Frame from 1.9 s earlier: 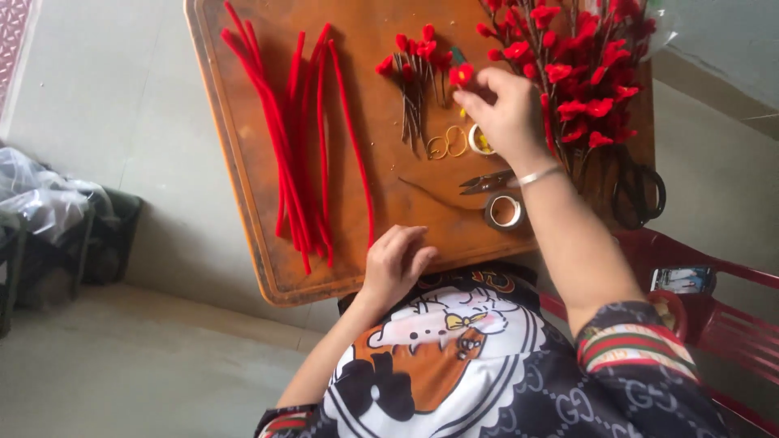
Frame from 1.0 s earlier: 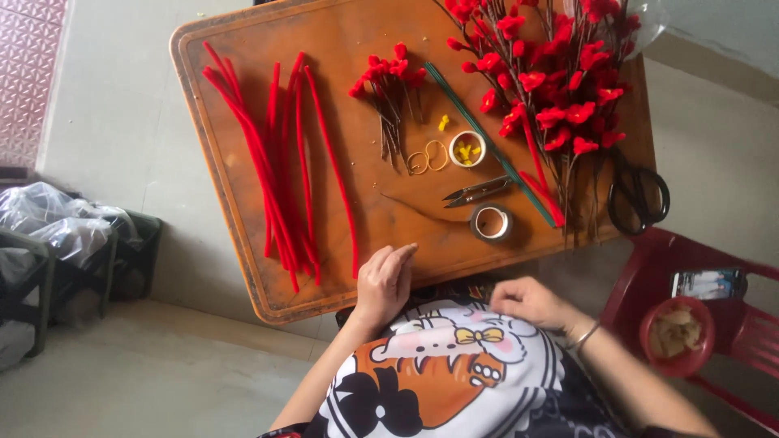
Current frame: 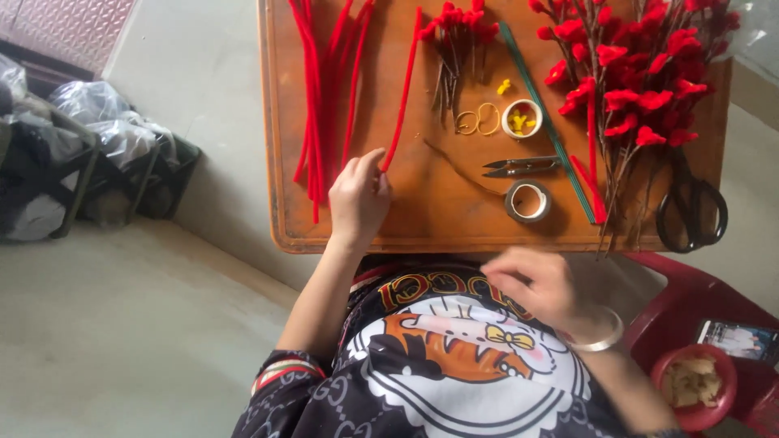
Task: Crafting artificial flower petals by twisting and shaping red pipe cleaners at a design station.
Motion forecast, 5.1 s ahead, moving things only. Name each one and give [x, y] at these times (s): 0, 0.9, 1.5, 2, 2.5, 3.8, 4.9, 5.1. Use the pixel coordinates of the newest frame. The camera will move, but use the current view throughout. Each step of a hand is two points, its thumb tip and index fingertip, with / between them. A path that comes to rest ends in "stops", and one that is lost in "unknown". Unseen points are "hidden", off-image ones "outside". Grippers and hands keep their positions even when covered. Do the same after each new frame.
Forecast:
red pipe cleaner: [403, 97] [567, 210] [524, 210] [522, 208] [526, 200] [422, 145] [475, 158] [480, 147]
bunch of red pipe cleaners: [313, 103] [313, 103] [314, 96] [315, 93] [306, 91] [310, 97] [324, 91] [335, 136]
red pipe cleaner: [353, 97] [353, 97] [353, 97] [353, 97] [353, 97] [353, 97] [388, 121] [394, 131]
left hand: [379, 177]/[382, 153] [350, 143]/[327, 105] [306, 136]/[320, 113] [325, 131]/[317, 112] [318, 133]/[307, 96] [352, 150]/[323, 111] [377, 167]/[381, 139] [374, 172]/[379, 153]
right hand: [487, 273]/[480, 273] [477, 229]/[469, 232] [446, 219]/[442, 221] [444, 218]/[439, 220] [450, 216]/[440, 219] [397, 196]/[396, 213] [419, 199]/[418, 210] [425, 194]/[422, 207]

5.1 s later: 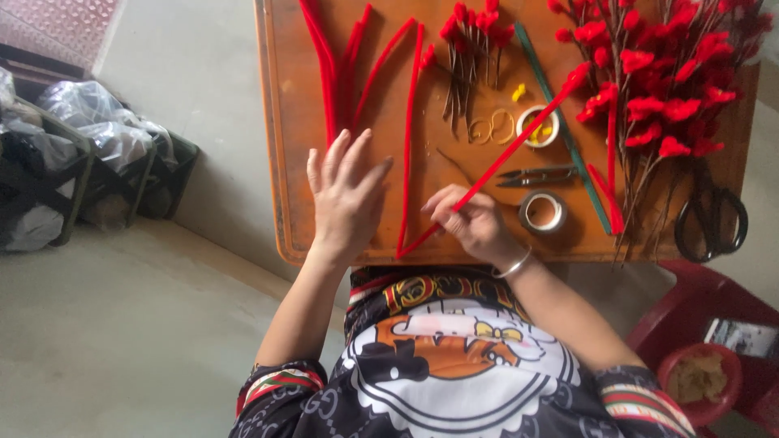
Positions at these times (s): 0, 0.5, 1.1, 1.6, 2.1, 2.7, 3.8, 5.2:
red pipe cleaner: [502, 159] [582, 169] [585, 161] [490, 181] [430, 228] [473, 248] [472, 260] [478, 250]
left hand: [386, 182]/[392, 163] [418, 193]/[469, 204] [444, 217]/[481, 227] [463, 240]/[463, 234] [450, 238]/[474, 256] [476, 257]/[471, 252] [475, 265]/[465, 261] [475, 255]/[477, 247]
right hand: [441, 207]/[437, 219] [530, 189]/[508, 203] [524, 188]/[502, 201] [484, 206]/[497, 187] [473, 252]/[476, 244] [477, 247]/[484, 238] [491, 262]/[487, 264] [489, 245]/[482, 248]

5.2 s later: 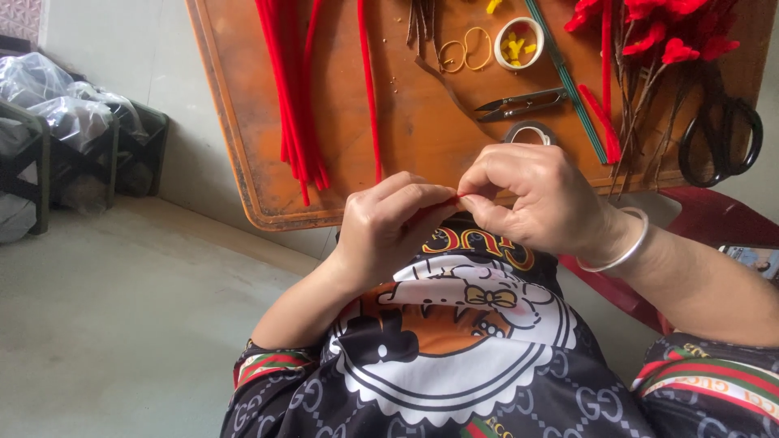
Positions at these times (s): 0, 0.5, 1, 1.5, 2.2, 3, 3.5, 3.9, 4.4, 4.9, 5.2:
red pipe cleaner: [453, 201] [443, 197] [431, 163] [426, 168] [450, 179] [494, 122] [457, 139] [446, 181] [458, 177] [459, 170] [459, 168]
left hand: [450, 206]/[450, 197] [449, 197]/[454, 175] [427, 166]/[422, 158] [425, 168]/[421, 168] [389, 179]/[419, 147] [446, 163]/[449, 160] [449, 160]/[450, 167] [442, 171]/[459, 180] [464, 185]/[459, 167] stops
right hand: [464, 193]/[457, 198] [464, 179]/[459, 185] [441, 172]/[441, 140] [440, 168]/[431, 159] [461, 174]/[450, 175] [459, 142]/[466, 132] [452, 145]/[465, 138] [467, 171]/[462, 183] [475, 169]/[481, 152] [468, 164]/[476, 141] [470, 163]/[473, 129]

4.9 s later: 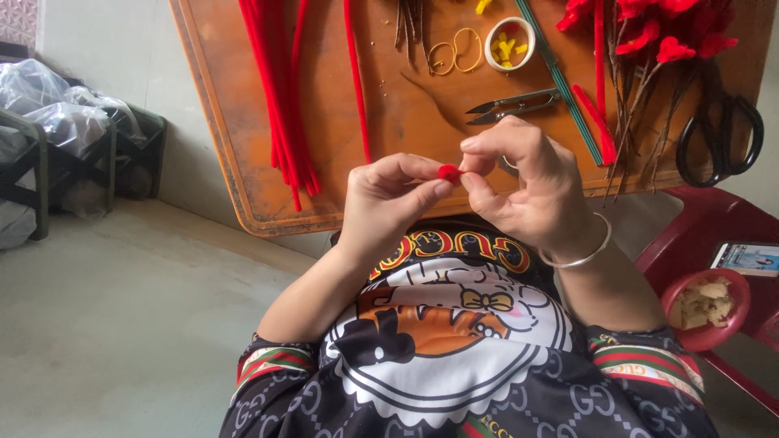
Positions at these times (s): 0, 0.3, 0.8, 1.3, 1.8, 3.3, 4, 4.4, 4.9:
red pipe cleaner: [448, 174] [449, 171] [444, 167] [440, 169] [440, 180] [440, 158] [427, 103] [425, 85] [430, 95]
left hand: [455, 187]/[447, 173] [452, 186]/[445, 173] [441, 176]/[436, 167] [439, 179]/[435, 174] [444, 188]/[444, 184] [436, 168]/[435, 160] [432, 106]/[425, 104] [429, 96]/[419, 90] [434, 105]/[427, 107]
right hand: [457, 168]/[463, 145] [459, 166]/[461, 132] [454, 161]/[459, 141] [450, 167]/[451, 129] [445, 192]/[443, 193] [453, 153]/[440, 150] [459, 116]/[455, 99] [423, 125]/[438, 54] [456, 79]/[455, 76]

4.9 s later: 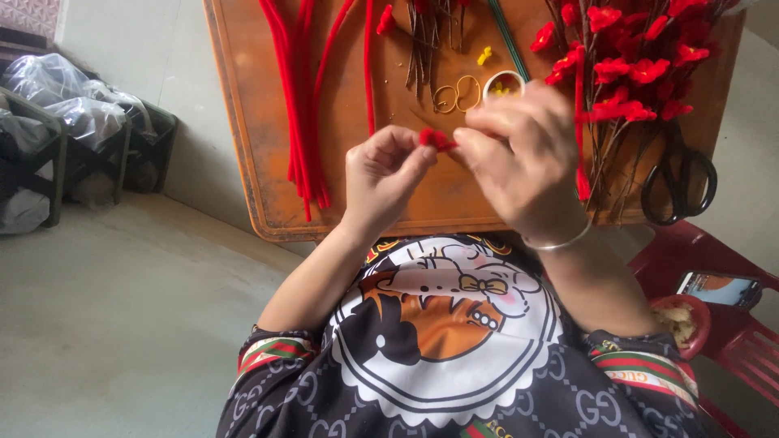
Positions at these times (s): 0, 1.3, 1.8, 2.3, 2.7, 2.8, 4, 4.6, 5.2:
red pipe cleaner: [435, 141] [458, 179] [461, 170] [461, 166] [453, 160] [451, 160] [458, 156] [459, 158] [432, 146]
left hand: [437, 146]/[431, 147] [473, 195]/[466, 180] [467, 184]/[458, 169] [460, 174]/[458, 161] [453, 169]/[450, 163] [455, 172]/[448, 168] [464, 167]/[462, 168] [445, 161]/[450, 159] [447, 150]/[431, 144]
right hand: [457, 135]/[456, 133] [468, 175]/[469, 174] [474, 161]/[480, 165] [473, 164]/[479, 171] [473, 155]/[474, 160] [475, 152]/[469, 155] [472, 160]/[473, 163] [470, 158]/[459, 152] [441, 169]/[452, 126]

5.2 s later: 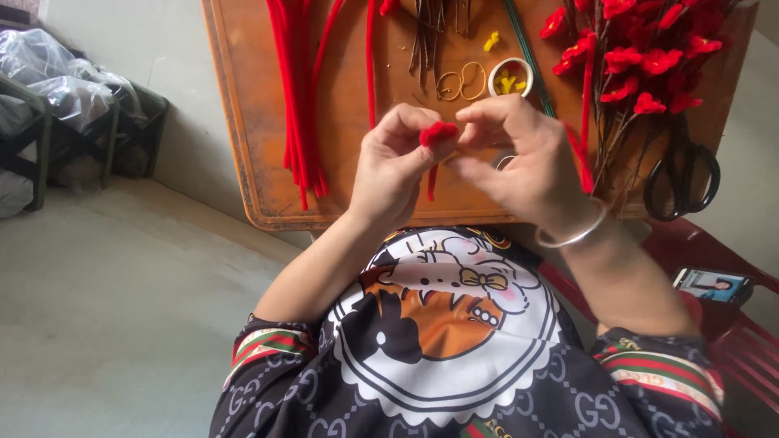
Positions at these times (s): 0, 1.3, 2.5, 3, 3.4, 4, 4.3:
red pipe cleaner: [437, 134] [428, 121] [450, 130] [457, 146] [456, 149] stops
left hand: [452, 139]/[436, 132] [438, 125]/[431, 121] [452, 137]/[441, 139] [468, 152]/[462, 142] [464, 161]/[454, 146] [464, 162]/[457, 149] [463, 171]/[456, 149]
right hand: [445, 158]/[459, 113] [468, 136]/[455, 140] [460, 122]/[477, 114] [471, 149]/[470, 151] [470, 155]/[475, 150] [468, 159]/[469, 160] [471, 155]/[480, 155]

